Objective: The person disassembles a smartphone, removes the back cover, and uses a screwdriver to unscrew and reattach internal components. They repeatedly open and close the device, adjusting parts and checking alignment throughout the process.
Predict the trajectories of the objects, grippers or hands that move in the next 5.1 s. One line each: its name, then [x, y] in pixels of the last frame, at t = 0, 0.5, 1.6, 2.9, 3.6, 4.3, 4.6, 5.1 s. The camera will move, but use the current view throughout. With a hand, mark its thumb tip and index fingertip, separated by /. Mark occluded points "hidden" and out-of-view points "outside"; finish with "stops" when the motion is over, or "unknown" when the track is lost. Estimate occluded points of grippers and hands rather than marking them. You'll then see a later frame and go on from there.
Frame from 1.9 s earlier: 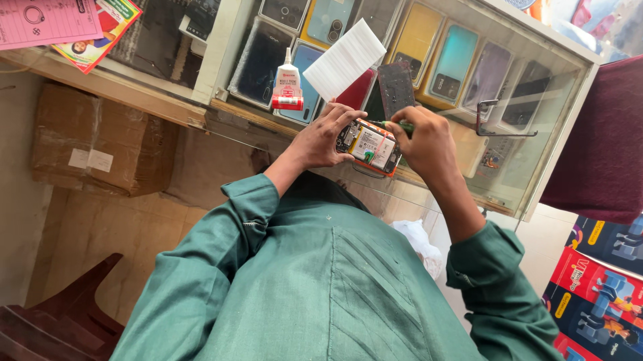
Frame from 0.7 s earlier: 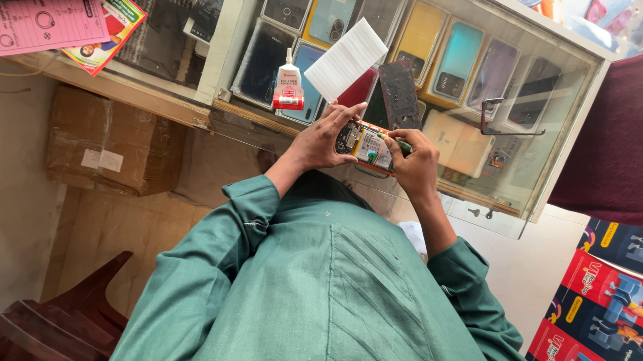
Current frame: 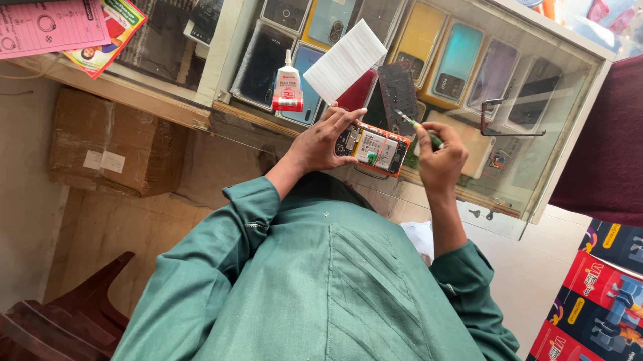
small green screwdriver: [422, 130] [421, 117] [421, 120] [419, 144] [413, 143] [395, 152] [388, 149] [381, 152]
left hand: [360, 164]/[370, 101] [356, 141]/[358, 111] [350, 119]/[358, 121] [385, 108]/[401, 115] [377, 113]/[386, 116] [350, 262]/[370, 243] outside/[369, 359] outside
right hand: [419, 125]/[424, 122] [419, 107]/[423, 103] [418, 112]/[423, 108] [421, 145]/[421, 140] [413, 144]/[415, 137] [392, 153]/[395, 146] [384, 152]/[386, 144] [376, 154]/[377, 147]

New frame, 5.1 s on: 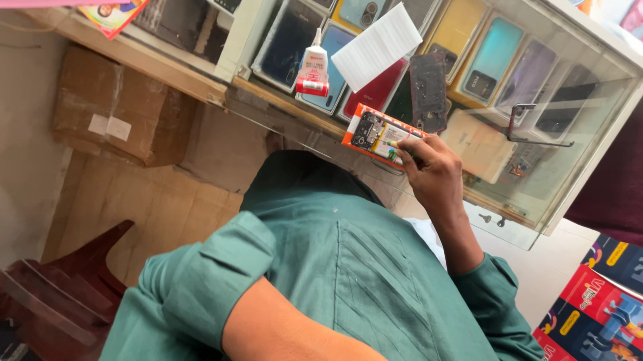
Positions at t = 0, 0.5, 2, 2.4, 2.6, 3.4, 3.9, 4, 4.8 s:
small green screwdriver: [404, 148] [397, 147] [377, 150] hidden hidden hidden hidden hidden [431, 120]
left hand: outside [356, 169]/[372, 132] [360, 167]/[374, 134] [358, 151]/[379, 103] [356, 147]/[377, 101] [357, 148]/[376, 102] [357, 147]/[376, 100] [357, 146]/[376, 100] [364, 154]/[377, 96]
right hand: [398, 150]/[400, 142] [392, 150]/[393, 142] [374, 155]/[372, 142] [361, 161]/[365, 155] [363, 155]/[366, 152] [361, 151]/[371, 146] [361, 148]/[370, 141] [363, 151]/[369, 144] [419, 118]/[427, 112]

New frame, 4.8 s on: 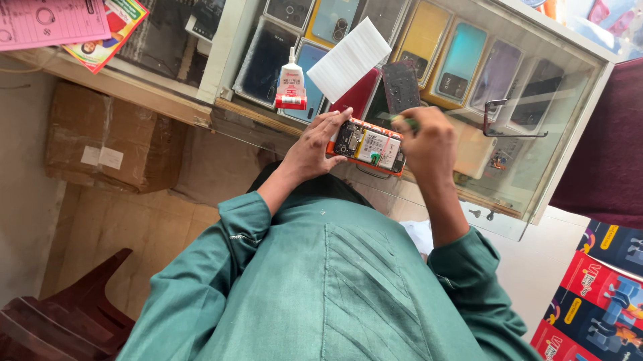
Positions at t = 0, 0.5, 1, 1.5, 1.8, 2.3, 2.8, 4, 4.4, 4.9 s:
opened smartphone with exposed battery: [370, 145] [375, 150] [375, 150] [375, 150] [375, 150] [375, 150] [375, 150] [360, 146] stops
small green screwdriver: [408, 122] [425, 120] [403, 144] [404, 146] [403, 147] [407, 151] [405, 147] [370, 139] [362, 137] [360, 137]
left hand: [348, 161]/[353, 105] [336, 119]/[341, 112] [352, 118]/[369, 123] [360, 119]/[366, 123] [361, 121]/[366, 124] [358, 122]/[365, 125] [357, 124]/[368, 129] [345, 169]/[358, 135] stops
right hand: [397, 122]/[403, 115] [422, 117]/[428, 112] [404, 145]/[403, 140] [403, 147]/[403, 141] [400, 148]/[403, 141] [399, 150]/[405, 144] [401, 149]/[405, 143] [364, 140]/[369, 136] [356, 140]/[361, 136] [356, 142]/[361, 138]

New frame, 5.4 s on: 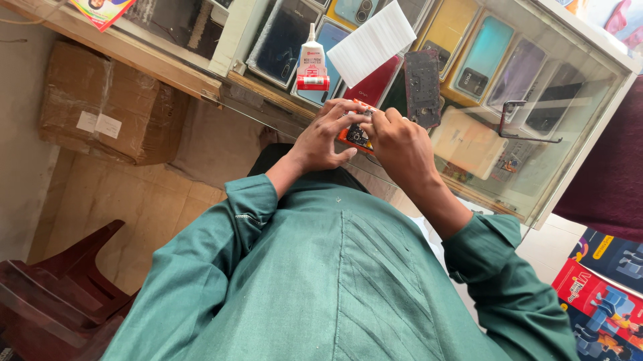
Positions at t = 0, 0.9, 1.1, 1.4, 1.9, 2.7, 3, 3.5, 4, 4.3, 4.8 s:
opened smartphone with exposed battery: [364, 134] [362, 136] [359, 136] [358, 135] [363, 128] [395, 140] [395, 140] [395, 140] [395, 140] [395, 140] [390, 137]
small green screwdriver: hidden hidden hidden hidden hidden [445, 105] [432, 130] [426, 149] [410, 167] [409, 168] [412, 148]
left hand: [356, 152]/[371, 114] [358, 147]/[372, 91] [359, 148]/[371, 92] [360, 148]/[371, 91] [359, 148]/[371, 89] [353, 107]/[361, 104] [376, 100]/[389, 107] [387, 119]/[395, 121] [367, 147]/[371, 149] [366, 150]/[370, 153] [355, 136]/[358, 126]
right hand: [364, 127]/[376, 124] [361, 130]/[372, 120] [360, 132]/[369, 118] [357, 131]/[366, 116] [362, 134]/[373, 122] [443, 102]/[449, 96] [434, 132]/[435, 126] [425, 151]/[428, 144] [408, 169]/[410, 160] [406, 171]/[409, 161] [406, 150]/[411, 143]

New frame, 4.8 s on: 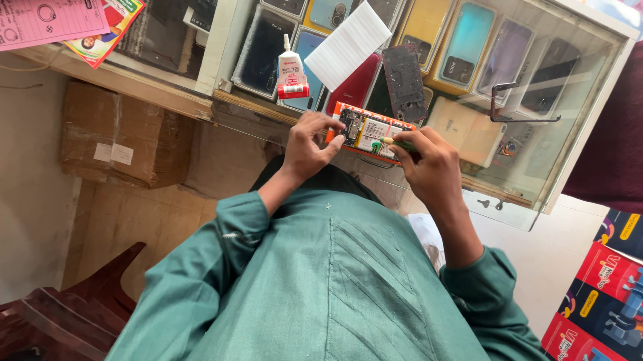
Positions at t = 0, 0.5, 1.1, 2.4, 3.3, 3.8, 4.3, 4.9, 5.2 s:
opened smartphone with exposed battery: [372, 134] [366, 137] [362, 139] [352, 136] [354, 133] [357, 134] [377, 136] stops
small green screwdriver: [397, 142] [383, 129] [379, 127] hidden hidden hidden [474, 166] [493, 118] [487, 166]
left hand: [343, 138]/[344, 127] [359, 156]/[375, 125] [358, 155]/[374, 125] [355, 149]/[364, 95] [354, 149]/[364, 98] [353, 150]/[364, 98] [348, 150]/[358, 103] [346, 150]/[357, 97] [348, 153]/[358, 94]
right hand: [391, 145]/[396, 138] [378, 133]/[381, 127] [374, 132]/[378, 125] [366, 127]/[369, 121] [365, 135]/[368, 121] [369, 139]/[372, 125] [472, 166]/[482, 150] [488, 115]/[504, 104] [384, 154]/[403, 116]

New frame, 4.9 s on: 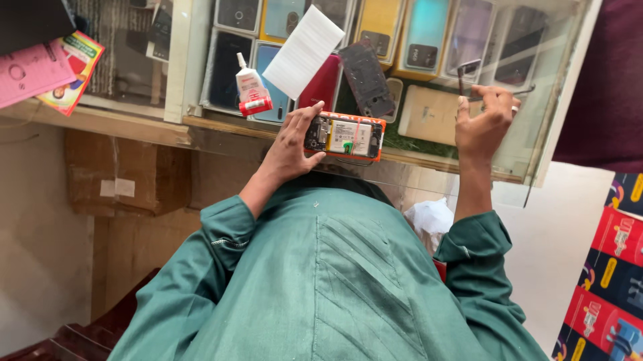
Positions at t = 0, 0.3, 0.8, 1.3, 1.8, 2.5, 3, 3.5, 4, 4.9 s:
opened smartphone with exposed battery: [344, 136] [342, 135] [343, 136] [345, 127] [329, 130] [332, 134] [341, 132] [349, 113] [362, 162] [366, 135]
small green screwdriver: [462, 99] [464, 148] stops
left hand: [322, 154]/[320, 102] [324, 157]/[320, 98] [327, 151]/[322, 95] [348, 134]/[349, 126] [328, 126]/[332, 123] [333, 123]/[339, 118] [342, 123]/[347, 117] [342, 109]/[350, 106] [364, 151]/[382, 162] [362, 151]/[363, 150]
right hand: [457, 97]/[470, 84] [359, 152]/[369, 112] [352, 161]/[359, 111] [348, 156]/[372, 111] [454, 69]/[471, 63] [466, 65]/[463, 46] [459, 56]/[462, 52] [382, 132]/[382, 117] [387, 134]/[379, 124] [367, 148]/[369, 149]

